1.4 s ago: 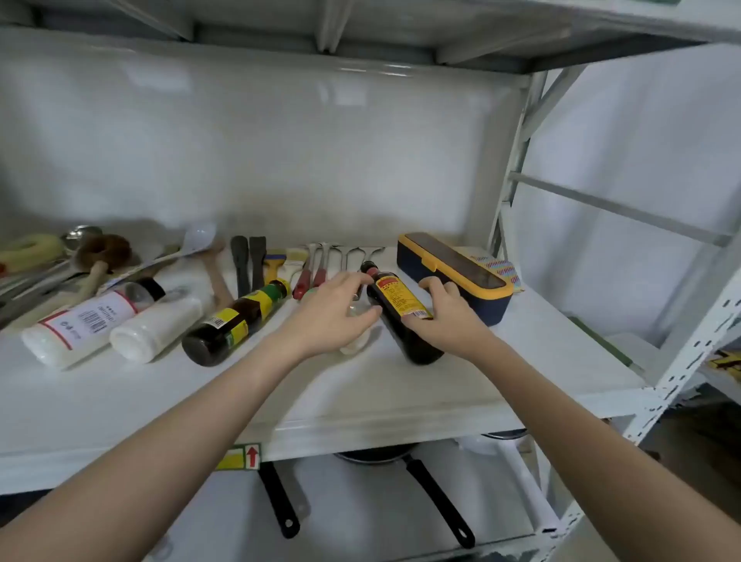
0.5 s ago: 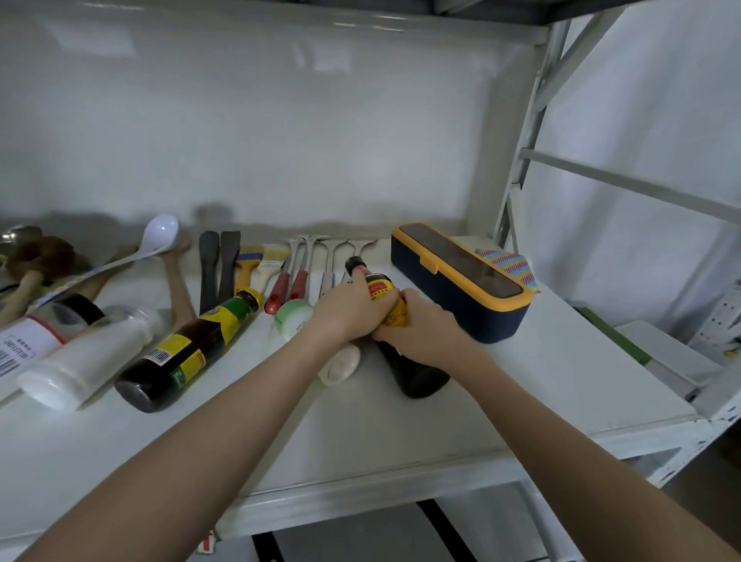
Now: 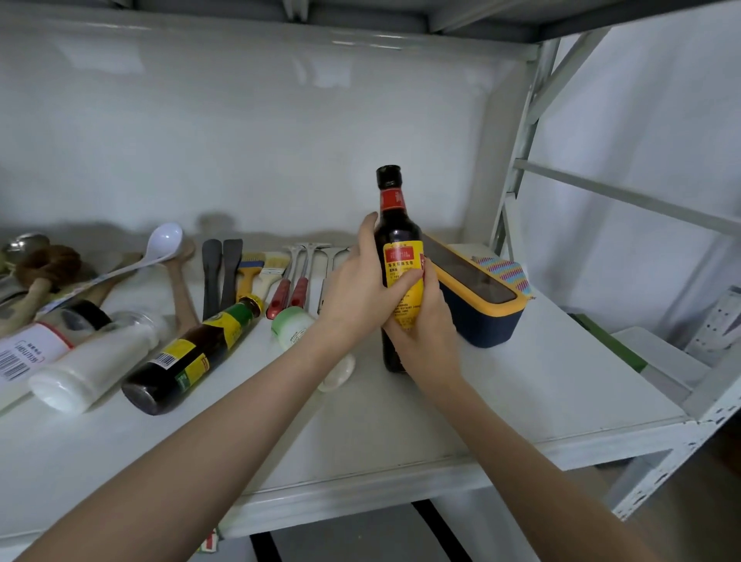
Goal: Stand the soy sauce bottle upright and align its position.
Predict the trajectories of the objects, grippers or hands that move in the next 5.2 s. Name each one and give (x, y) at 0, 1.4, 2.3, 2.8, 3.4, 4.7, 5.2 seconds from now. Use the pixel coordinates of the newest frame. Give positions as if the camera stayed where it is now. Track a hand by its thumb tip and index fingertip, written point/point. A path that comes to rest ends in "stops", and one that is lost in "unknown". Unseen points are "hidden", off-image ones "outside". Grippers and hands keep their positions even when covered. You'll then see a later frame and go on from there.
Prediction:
left hand: (421, 266)/(376, 207) (413, 173)/(424, 156) (431, 199)/(411, 199) (427, 215)/(421, 206) (433, 214)/(396, 200) (424, 227)/(415, 217) (348, 229)/(346, 217)
right hand: (374, 307)/(420, 257) (373, 245)/(415, 223) (397, 241)/(424, 202) (401, 242)/(404, 218) (392, 243)/(415, 218) (403, 246)/(418, 216) (410, 208)/(419, 176)

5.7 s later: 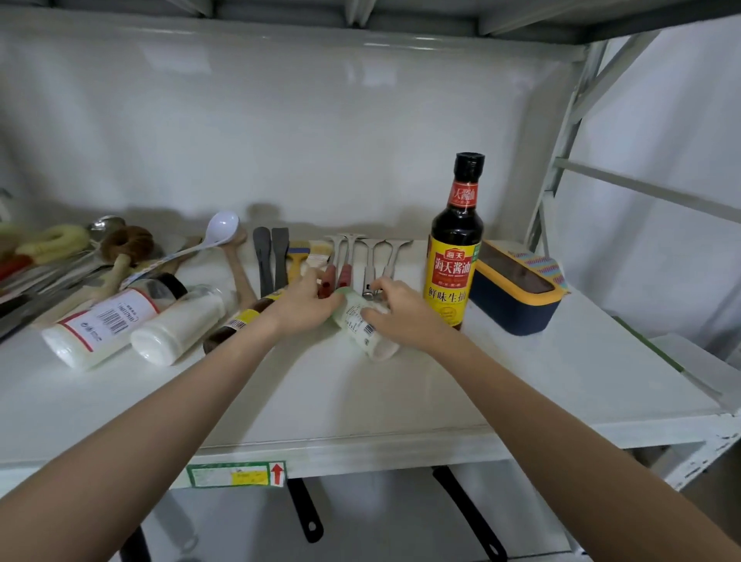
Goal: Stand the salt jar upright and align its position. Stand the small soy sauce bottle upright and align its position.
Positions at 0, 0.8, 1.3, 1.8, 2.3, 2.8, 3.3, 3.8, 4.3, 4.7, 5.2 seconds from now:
salt jar with green lid: (364, 323) (366, 320) (360, 299) (356, 311) (374, 295) (379, 302) stops
left hand: (348, 294)/(330, 279) (346, 270)/(347, 267) (375, 264)/(353, 249) (388, 261)/(355, 260) (398, 280)/(368, 256) (402, 295)/(373, 264) (401, 296)/(373, 261) (400, 296)/(375, 259) (374, 260)/(353, 231) (288, 266)/(288, 245) (264, 319)/(249, 298)
right hand: (362, 307)/(368, 286) (357, 312)/(375, 286) (371, 287)/(356, 293) (338, 313)/(356, 290) (362, 314)/(374, 280) (370, 323)/(382, 289) (372, 321)/(384, 291) (371, 322)/(385, 291) (371, 281)/(401, 230) (332, 248)/(328, 225) (272, 305)/(281, 296)

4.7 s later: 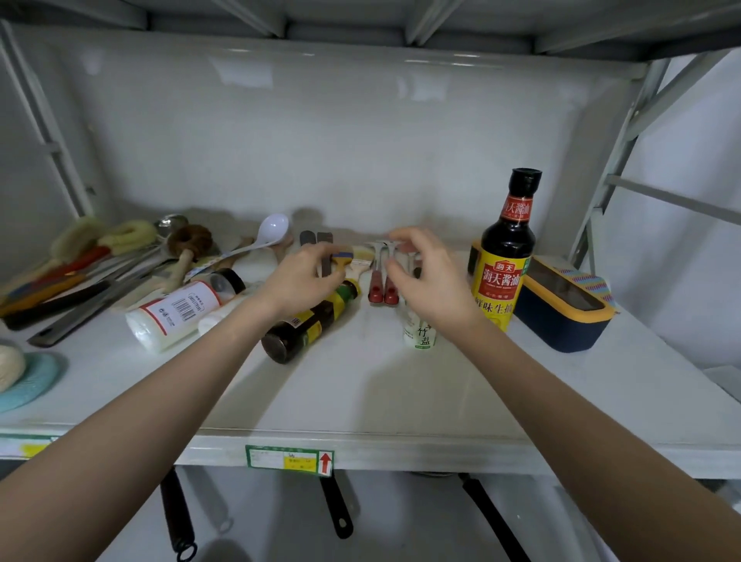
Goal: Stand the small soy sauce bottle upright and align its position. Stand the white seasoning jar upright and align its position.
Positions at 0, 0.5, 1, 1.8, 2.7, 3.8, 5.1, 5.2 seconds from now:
small sauce bottle with yellow cap: (313, 321) (305, 319) (312, 315) (326, 287) (332, 285) (358, 285) stops
white seasoning jar with orange label: (223, 316) (223, 316) (223, 316) (223, 316) (223, 316) (223, 316) (253, 317) (260, 316)
left hand: (343, 268)/(342, 249) (316, 317)/(301, 296) (327, 322)/(306, 283) (305, 285)/(319, 264) (353, 275)/(337, 249) (371, 279)/(357, 256) (243, 305)/(234, 315) (251, 300)/(249, 300)
right hand: (389, 254)/(385, 232) (325, 304)/(331, 297) (325, 305)/(342, 291) (311, 296)/(332, 264) (322, 324)/(333, 282) (344, 314)/(368, 273) (256, 298)/(275, 287) (252, 297)/(277, 290)

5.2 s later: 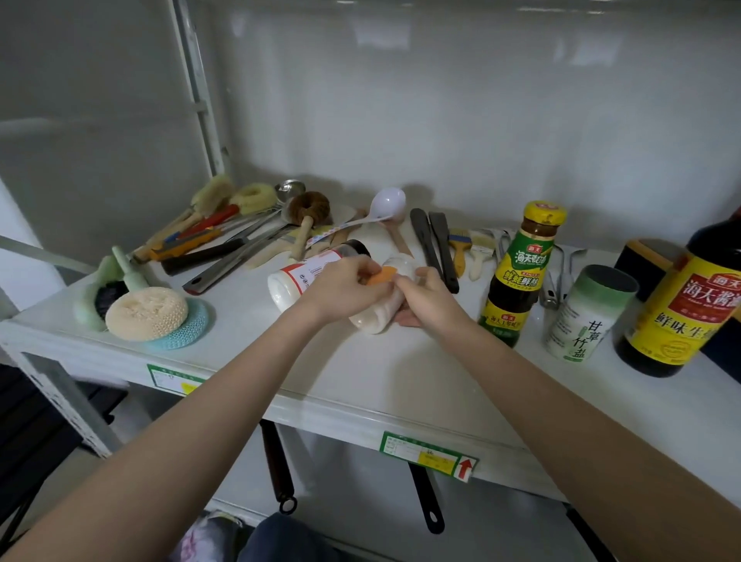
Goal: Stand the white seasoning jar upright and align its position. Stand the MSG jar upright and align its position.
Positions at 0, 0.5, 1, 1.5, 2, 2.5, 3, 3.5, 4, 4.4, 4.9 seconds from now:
white seasoning jar with orange label: (383, 294) (405, 282) (418, 287) (423, 290) (438, 292) stops
MSG jar with black lid and red-white label: (315, 273) (315, 273) (315, 273) (315, 273) (315, 273) (315, 273) (315, 273) (320, 277) (337, 289) (340, 289) (346, 265)
left hand: (390, 278)/(383, 277) (382, 248)/(391, 249) (427, 266)/(418, 233) (437, 274)/(423, 239) (448, 280)/(434, 243) (417, 226)/(426, 226) (323, 245)/(324, 222) (309, 270)/(305, 271) (321, 264)/(322, 287) (333, 271)/(334, 294) (343, 293)/(334, 265)
right hand: (388, 275)/(406, 270) (389, 291)/(425, 253) (404, 314)/(421, 255) (410, 288)/(430, 246) (422, 286)/(443, 238) (423, 255)/(442, 208) (360, 236)/(358, 210) (334, 271)/(342, 269) (342, 273)/(367, 271) (332, 274)/(366, 264) (337, 281)/(373, 228)

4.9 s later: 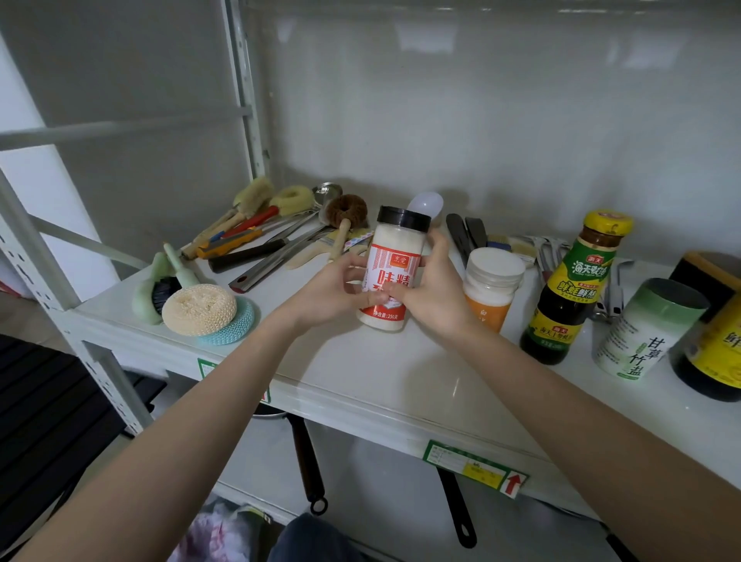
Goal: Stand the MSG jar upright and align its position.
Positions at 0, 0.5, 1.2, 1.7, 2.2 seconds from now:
MSG jar with black lid and red-white label: (393, 269) (396, 276) (405, 279) (413, 279) (414, 278)
left hand: (388, 297)/(379, 268) (403, 318)/(382, 257) (409, 317)/(394, 256) stops
right hand: (383, 284)/(419, 232) (389, 289)/(419, 216) (391, 247)/(408, 202) (398, 247)/(413, 207) (397, 247)/(420, 208)

